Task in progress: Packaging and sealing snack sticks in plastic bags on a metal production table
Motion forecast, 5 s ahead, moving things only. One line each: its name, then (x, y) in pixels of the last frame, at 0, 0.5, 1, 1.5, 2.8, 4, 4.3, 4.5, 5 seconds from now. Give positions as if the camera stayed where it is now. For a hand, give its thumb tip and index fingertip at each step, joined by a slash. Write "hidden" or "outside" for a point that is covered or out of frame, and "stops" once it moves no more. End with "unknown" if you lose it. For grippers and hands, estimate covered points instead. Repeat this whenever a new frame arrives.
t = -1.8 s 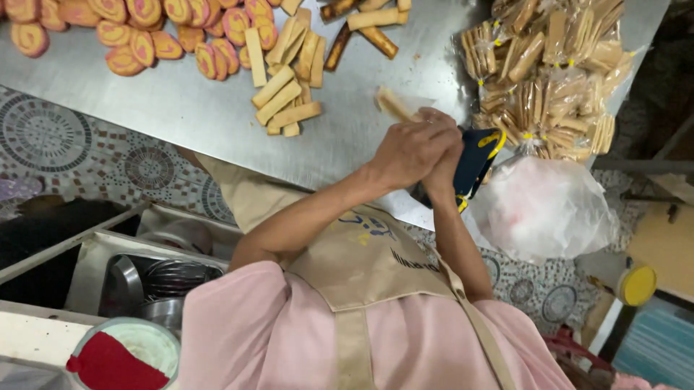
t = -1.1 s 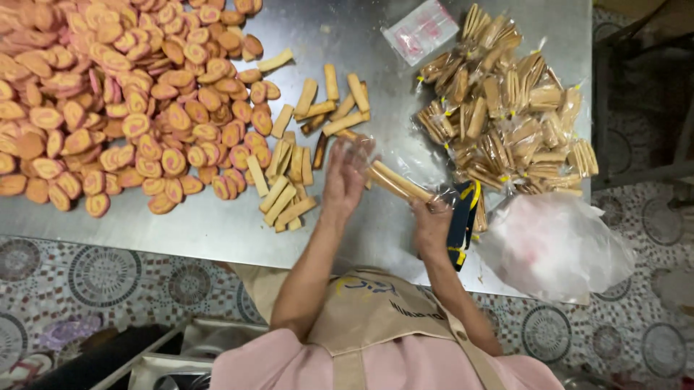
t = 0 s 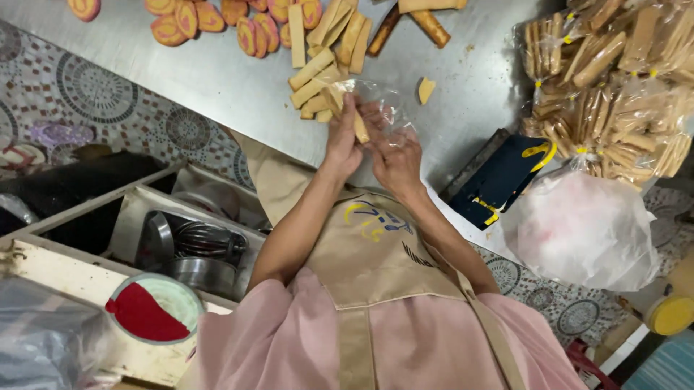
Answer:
clear plastic bag of snack sticks: (369, 110) (222, 105) (263, 48) (282, 118) (360, 76) (329, 110) (287, 71) (306, 68) (377, 85)
small bunch of pale snack sticks: (334, 22) (334, 22) (363, 29) (358, 5) (425, 155) (329, 117) (285, 82) (300, 71) hidden
flat pale snack stick: hidden hidden (342, 41) (342, 41) (342, 41) (342, 41) (367, 57) (384, 68) (392, 130)
left hand: (349, 90)/(364, 96) (186, 104)/(228, 88) (240, 32)/(249, 11) (256, 95)/(267, 88) (315, 42)/(352, 41) (306, 85)/(324, 82) (249, 58)/(275, 36) (265, 47)/(298, 34) (353, 58)/(375, 44)
right hand: (366, 140)/(366, 130) (351, 18)/outside (379, 58)/(386, 47) (363, 28)/(378, 8) (435, 170)/(423, 162) (372, 129)/(369, 134) unknown

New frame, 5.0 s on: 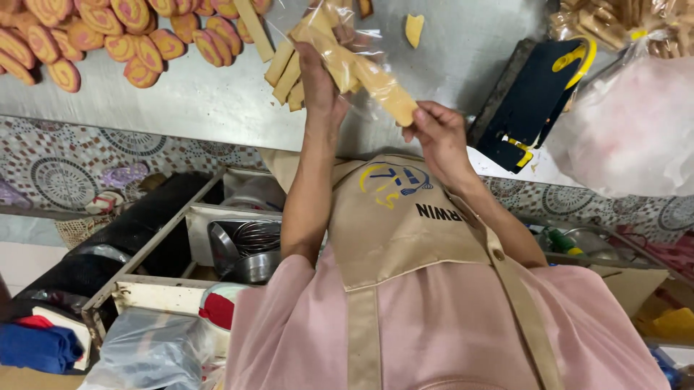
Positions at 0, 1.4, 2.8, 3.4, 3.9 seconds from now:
clear plastic bag of snack sticks: (342, 60) (386, 91) (421, 168) (454, 162) (440, 140)
left hand: (302, 44)/(325, 12) (397, 128)/(333, 57) (459, 179)/(469, 178) (478, 157)/(507, 122) (465, 172)/(493, 164)
right hand: (415, 114)/(406, 110) (367, 99)/(381, 97) (479, 143)/(487, 143) (465, 188)/(469, 183) (486, 176)/(485, 196)

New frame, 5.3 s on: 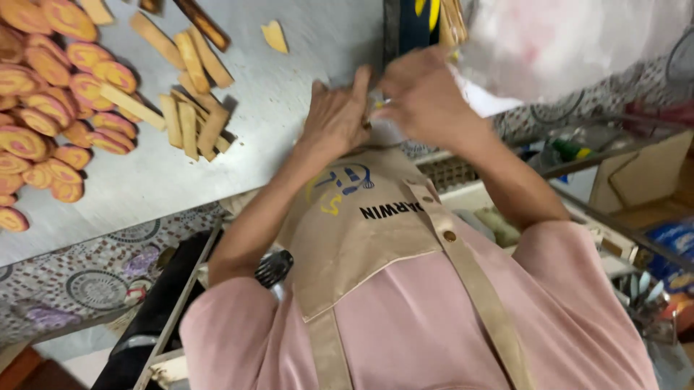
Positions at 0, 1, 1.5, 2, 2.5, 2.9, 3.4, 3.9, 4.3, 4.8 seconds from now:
clear plastic bag: hidden hidden hidden hidden (247, 114) (286, 162) (273, 166) (238, 215) (244, 154) (275, 198)
browned snack stick: (203, 22) (203, 22) (203, 22) (203, 22) (203, 22) (203, 22) (203, 22) (205, 29) (284, 142) (228, 52)
left hand: (360, 130)/(368, 82) (224, 146)/(204, 124) (208, 142)/(194, 124) (203, 162)/(196, 146) (278, 126)/(241, 97) (278, 161)/(270, 163) (240, 207)/(239, 208) (216, 222)/(214, 225) (218, 145)/(213, 152) (245, 202)/(247, 202)

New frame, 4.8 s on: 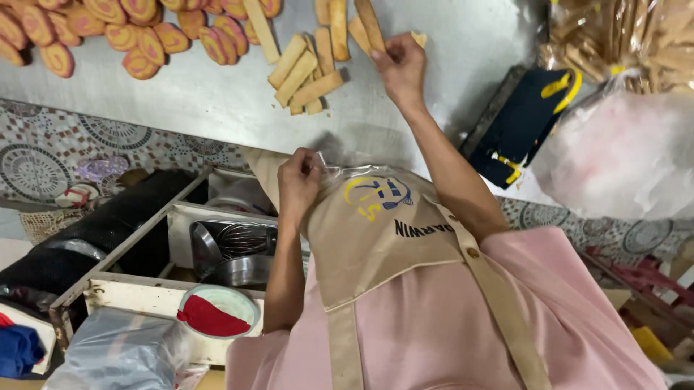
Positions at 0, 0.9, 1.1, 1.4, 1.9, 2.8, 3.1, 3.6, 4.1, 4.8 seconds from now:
clear plastic bag: (347, 171) (426, 111) (474, 99) (466, 81) (460, 90) (506, 99) (507, 109) (472, 108) (445, 85) (439, 65)
browned snack stick: (370, 24) (446, 114) (458, 116) (444, 96) (436, 99) (484, 107) (481, 101) (438, 114) (426, 85) (417, 70)
golden snack stick: (361, 38) (462, 109) (473, 118) (455, 107) (452, 114) (494, 118) (495, 102) (450, 115) (440, 88) (421, 73)
left hand: (317, 160)/(320, 161) (417, 72)/(413, 69) (455, 72)/(458, 69) (471, 99)/(467, 97) (466, 111)/(464, 109) (509, 119)/(508, 123) (503, 152)/(512, 141) (457, 35)/(463, 26) (417, 41)/(427, 37) (419, 42)/(430, 48)
right hand: (372, 49)/(384, 47) (464, 131)/(474, 118) (480, 130)/(487, 124) (456, 114)/(464, 107) (442, 112)/(460, 98) (495, 119)/(526, 97) (496, 131)/(500, 123) (452, 142)/(456, 132) (443, 119)/(470, 117) (435, 114)/(446, 110)

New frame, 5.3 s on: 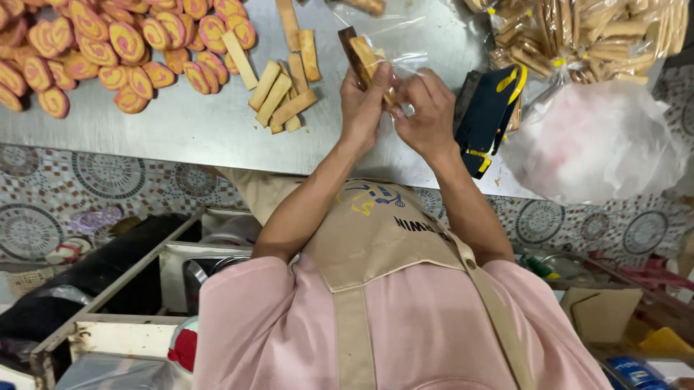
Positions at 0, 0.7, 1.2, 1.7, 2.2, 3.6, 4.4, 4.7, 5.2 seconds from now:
clear plastic bag: (385, 60) (369, 99) (266, 119) (261, 139) (266, 209) (294, 149) (332, 65) (331, 74) (321, 81)
browned snack stick: (359, 63) (354, 94) (230, 117) (231, 144) (243, 217) (271, 148) (299, 49) (298, 54) (295, 61)
golden snack stick: (371, 63) (356, 92) hidden hidden hidden hidden hidden hidden hidden
pair of golden snack sticks: (294, 107) (294, 107) (294, 107) (304, 96) (302, 115) (359, 87) (368, 138) (354, 140) (332, 109)
left hand: (387, 66)/(382, 66) (326, 55)/(360, 59) (193, 105)/(220, 97) (189, 140)/(215, 131) (207, 223)/(214, 203) (235, 134)/(256, 115) (264, 11)/(297, 19) (273, 11)/(298, 22) (282, 12)/(298, 25)
right hand: (394, 95)/(403, 100) (371, 117)/(377, 111) (317, 65)/(331, 60) (324, 86)/(328, 78) (322, 110)/(307, 99) (365, 99)/(374, 87) (364, 157)/(363, 154) (354, 159)/(357, 156) (337, 129)/(335, 134)

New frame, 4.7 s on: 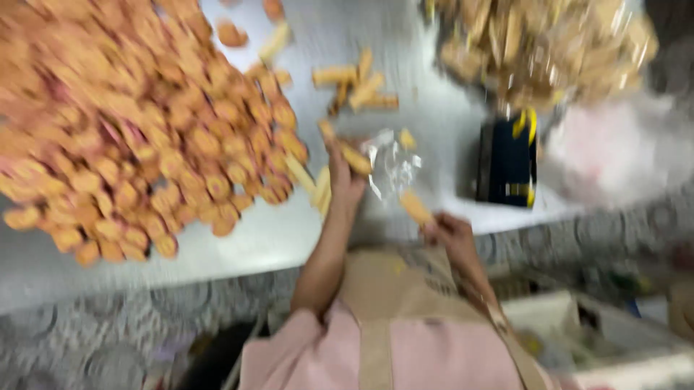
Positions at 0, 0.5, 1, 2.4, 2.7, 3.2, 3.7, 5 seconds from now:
clear plastic bag: (382, 165) (382, 174) (366, 181) (363, 186) (364, 186) (346, 185) (345, 190) (271, 197)
pair of golden snack sticks: (416, 209) (394, 193) (372, 194) (355, 194) (355, 187) (340, 184) (335, 187) (265, 200)
left hand: (329, 136)/(346, 136) (343, 137)/(355, 141) (338, 154)/(346, 154) (327, 166)/(341, 158) (336, 168)/(352, 161) (323, 165)/(335, 158) (319, 167)/(330, 161) (236, 189)/(249, 177)
right hand: (423, 225)/(424, 221) (405, 206)/(403, 210) (389, 192)/(383, 210) (372, 214)/(368, 209) (373, 205)/(374, 214) (372, 208)/(370, 205) (374, 193)/(376, 192) (357, 195)/(354, 178)

